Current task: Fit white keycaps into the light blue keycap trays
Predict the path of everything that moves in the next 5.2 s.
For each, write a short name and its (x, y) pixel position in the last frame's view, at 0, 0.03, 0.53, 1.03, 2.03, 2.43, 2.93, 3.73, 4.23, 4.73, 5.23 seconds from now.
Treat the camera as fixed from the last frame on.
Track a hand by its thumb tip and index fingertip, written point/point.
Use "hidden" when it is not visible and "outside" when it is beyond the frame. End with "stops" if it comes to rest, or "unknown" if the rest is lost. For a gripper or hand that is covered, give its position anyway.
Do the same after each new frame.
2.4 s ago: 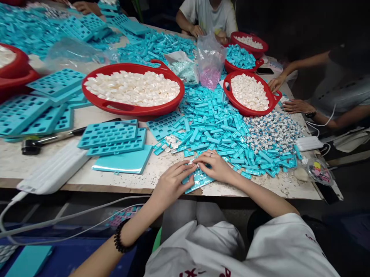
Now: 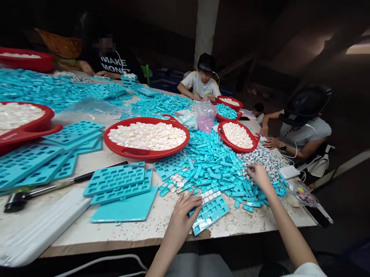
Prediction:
small white and blue key switch: hidden hidden hidden hidden (254, 180) (213, 201) (195, 210) (198, 206) (198, 206) (198, 206) hidden
white keycap: hidden hidden hidden hidden hidden hidden hidden hidden hidden (180, 191) (194, 209)
left hand: (200, 206)/(203, 206) (200, 207)/(204, 205) (189, 202)/(192, 197) (192, 200)/(196, 200) (191, 200)/(196, 199) (190, 201)/(195, 200) (189, 201)/(195, 200) (188, 200)/(194, 199) (180, 195)/(182, 190) (182, 192)/(186, 189) (194, 208)/(195, 205)

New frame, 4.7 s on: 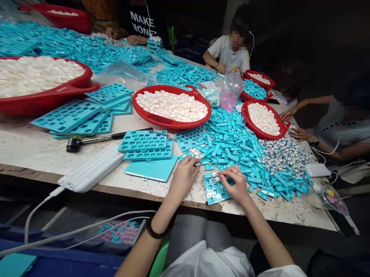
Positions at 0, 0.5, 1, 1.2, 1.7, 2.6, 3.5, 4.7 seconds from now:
white keycap: (197, 163) (210, 183) (213, 176) (216, 179) (212, 181) hidden hidden hidden
left hand: (198, 165)/(202, 163) (210, 182)/(211, 180) (208, 176)/(212, 173) (202, 175)/(205, 171) (201, 181)/(205, 177) (210, 191)/(218, 178) (211, 191)/(220, 179) (213, 190)/(211, 169)
right hand: (222, 175)/(217, 175) (214, 184)/(209, 178) (216, 180)/(213, 176) (218, 180)/(214, 177) (215, 182)/(209, 181) (216, 181)/(213, 171) (217, 181)/(216, 173) (213, 179)/(212, 174)

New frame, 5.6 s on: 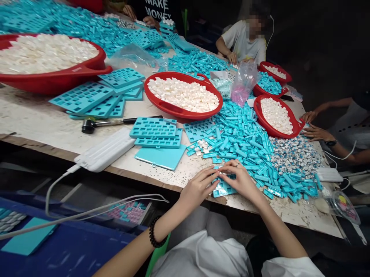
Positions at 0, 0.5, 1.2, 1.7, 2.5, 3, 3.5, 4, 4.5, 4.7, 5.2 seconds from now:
left hand: (218, 182)/(222, 174) (216, 183)/(222, 174) (217, 184)/(223, 176) (217, 180)/(220, 173) (217, 181)/(223, 174) (217, 182)/(223, 176) (217, 183)/(222, 178) (216, 180)/(221, 176) (215, 179)/(218, 174) (213, 177)/(215, 172) (209, 174)/(203, 181)
right hand: (220, 173)/(217, 171) (220, 174)/(218, 173) (226, 180)/(218, 170) (222, 175)/(217, 173) (221, 174)/(217, 173) (223, 177)/(216, 175) (224, 182)/(216, 174) (237, 179)/(231, 168) (276, 169)/(274, 168) stops

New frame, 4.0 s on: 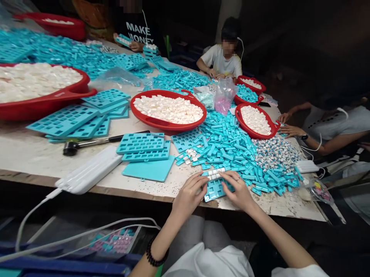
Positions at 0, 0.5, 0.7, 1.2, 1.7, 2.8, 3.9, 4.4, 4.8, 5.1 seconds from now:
small white and blue key switch: hidden hidden hidden (261, 167) (238, 166) (203, 182) (204, 180) hidden hidden hidden
white keycap: hidden hidden hidden hidden hidden hidden hidden hidden (194, 169) (199, 175)
left hand: (205, 185)/(211, 181) (204, 184)/(207, 179) (203, 183)/(204, 178) (199, 181)/(193, 188) (200, 181)/(201, 180) (200, 179)/(199, 178) (190, 171)/(191, 166) (190, 162)/(191, 162) (196, 171)/(194, 172) (199, 174)/(198, 178)
right hand: (225, 181)/(219, 172) (261, 167)/(260, 167) (260, 168)/(259, 167) (260, 167)/(258, 165) (239, 167)/(236, 167) (205, 182)/(202, 181) (206, 181)/(204, 179) (205, 182)/(203, 180) (204, 181)/(202, 181) (204, 181)/(200, 173)

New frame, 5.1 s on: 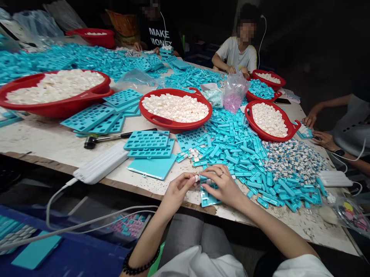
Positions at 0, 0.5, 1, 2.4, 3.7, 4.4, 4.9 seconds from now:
white keycap: (197, 178) (199, 179) (203, 184) (196, 180) (203, 182) (205, 182) (208, 183)
left hand: (197, 178)/(197, 180) (203, 181)/(200, 177) (205, 185)/(204, 183) (198, 182)/(197, 180) (206, 183)/(201, 182) (206, 183)/(202, 181) (207, 186)/(203, 180)
right hand: (202, 185)/(198, 176) (204, 185)/(201, 177) (210, 184)/(209, 175) (209, 185)/(205, 175) (204, 185)/(205, 175) stops

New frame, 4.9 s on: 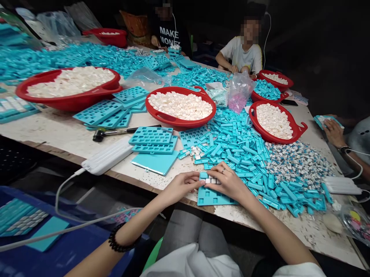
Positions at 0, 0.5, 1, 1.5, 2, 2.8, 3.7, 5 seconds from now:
right hand: (205, 186)/(204, 174) (206, 184)/(204, 174) (205, 186)/(203, 176) (203, 186)/(200, 175) (203, 185)/(203, 184) (202, 189)/(199, 176) (206, 185)/(201, 182) unknown

